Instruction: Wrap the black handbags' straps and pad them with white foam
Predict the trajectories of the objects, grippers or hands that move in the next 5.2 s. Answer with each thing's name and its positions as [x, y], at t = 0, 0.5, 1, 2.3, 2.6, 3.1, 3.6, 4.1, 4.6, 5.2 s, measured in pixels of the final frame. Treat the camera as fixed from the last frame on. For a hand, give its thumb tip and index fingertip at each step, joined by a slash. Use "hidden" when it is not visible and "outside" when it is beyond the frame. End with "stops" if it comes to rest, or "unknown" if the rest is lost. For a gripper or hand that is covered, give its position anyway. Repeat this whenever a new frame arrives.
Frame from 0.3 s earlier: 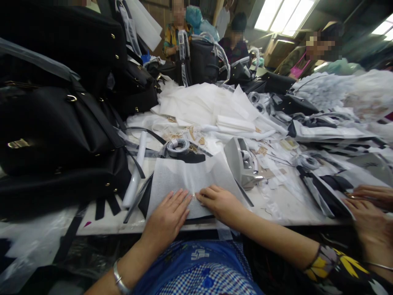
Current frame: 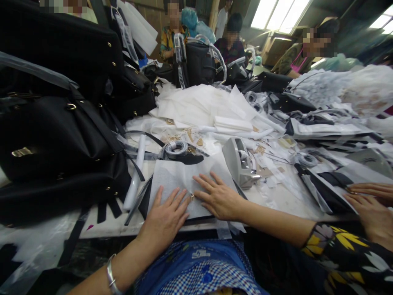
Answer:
small black handbag with gold clasp: [187, 193] [187, 193] [187, 193] [190, 181] [189, 188] [190, 192] stops
thin white foam sheet: [189, 184] [190, 185] [191, 187] [192, 180] [193, 187] [195, 198] [197, 197] [191, 197] stops
left hand: [186, 211]/[192, 198] [182, 213]/[192, 198] [168, 212]/[179, 204] [184, 173]/[190, 174] [190, 205]/[197, 186] [191, 213]/[198, 188] [192, 214]/[198, 189] [194, 213]/[186, 193] [192, 217]/[196, 211] [191, 214]/[197, 211]
right hand: [201, 204]/[194, 195] [203, 204]/[192, 191] [206, 210]/[197, 198] [203, 176]/[195, 168] [202, 175]/[195, 168] [198, 171]/[194, 166] [190, 156]/[190, 151] [200, 194]/[189, 192] [197, 199]/[191, 195] [194, 201]/[192, 202]

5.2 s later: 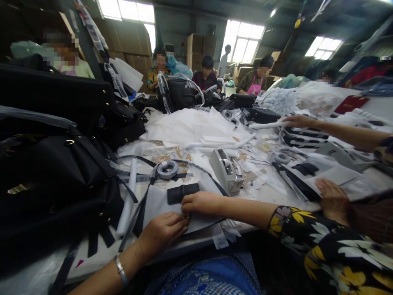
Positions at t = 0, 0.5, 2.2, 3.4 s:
rectangular white foam pad: hidden hidden [210, 137] [186, 210]
left hand: [184, 226]/[190, 222] [184, 225]/[191, 219] [184, 227]/[191, 213] [192, 232]/[196, 212]
right hand: [187, 213]/[185, 215] [184, 212]/[184, 210] [218, 138]/[214, 133] [192, 229]/[183, 213]

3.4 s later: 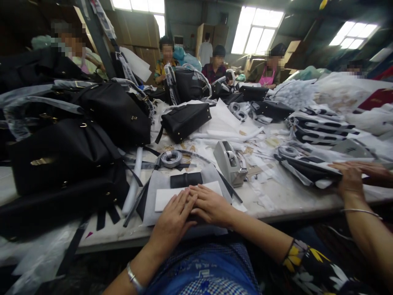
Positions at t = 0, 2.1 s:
left hand: [193, 218]/[197, 199] [174, 209]/[195, 196]
right hand: [192, 215]/[184, 200] [227, 141]/[221, 138]

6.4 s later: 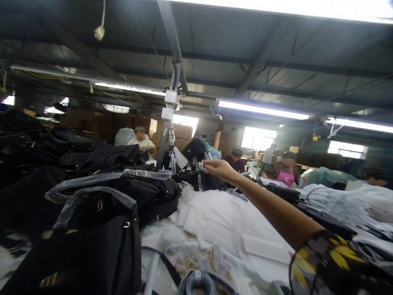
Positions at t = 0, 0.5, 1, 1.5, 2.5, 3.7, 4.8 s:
right hand: [207, 166]/[205, 164] outside unknown

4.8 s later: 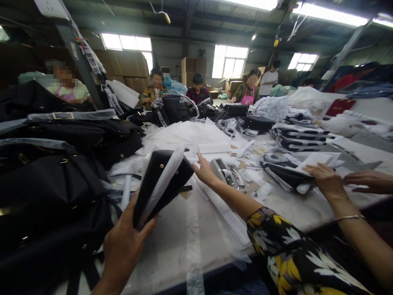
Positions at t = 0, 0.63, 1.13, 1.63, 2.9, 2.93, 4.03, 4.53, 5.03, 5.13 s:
small black handbag with gold clasp: [163, 185] [175, 212] [179, 220] [176, 218] stops
thin white foam sheet: hidden [150, 212] [152, 222] [149, 220] stops
rectangular white foam pad: hidden [173, 220] [176, 237] stops
clear plastic strip: [193, 225] [194, 287] [194, 287] [194, 287] [190, 176] [192, 176] [212, 247] hidden hidden hidden
left hand: [151, 211]/[135, 189] [169, 240]/[185, 225] [173, 253]/[192, 238] [173, 253]/[191, 237] [175, 251]/[192, 236] [175, 251]/[192, 236] [178, 249]/[198, 233] [193, 251]/[201, 236] [188, 251]/[199, 235] [185, 252]/[198, 234]
right hand: [200, 170]/[196, 158] [212, 253]/[200, 248] [186, 184]/[188, 180] unknown

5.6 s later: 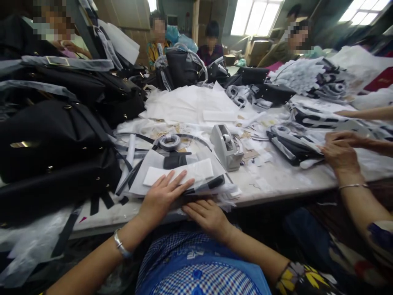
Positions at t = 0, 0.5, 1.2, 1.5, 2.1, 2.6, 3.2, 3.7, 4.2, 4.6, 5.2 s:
clear plastic strip: [206, 184] [201, 220] [197, 183] [196, 185] [197, 185] [195, 191] [196, 184] [196, 167] [195, 165] [198, 166] [194, 162]
left hand: [178, 191]/[193, 180] [174, 188]/[193, 180] [175, 188]/[192, 179] [176, 188]/[192, 178] [176, 188]/[192, 177] [178, 191]/[193, 180] [195, 194]/[198, 178] [192, 189]/[198, 182] stops
right hand: [192, 217]/[184, 211] [210, 254]/[204, 252] [200, 185]/[201, 188] [205, 192]/[199, 184] [205, 188]/[201, 190] [199, 195]/[198, 190] [203, 188]/[195, 180] [191, 165]/[186, 159] [194, 162]/[195, 162] [199, 162]/[201, 162] [194, 157]/[188, 153]

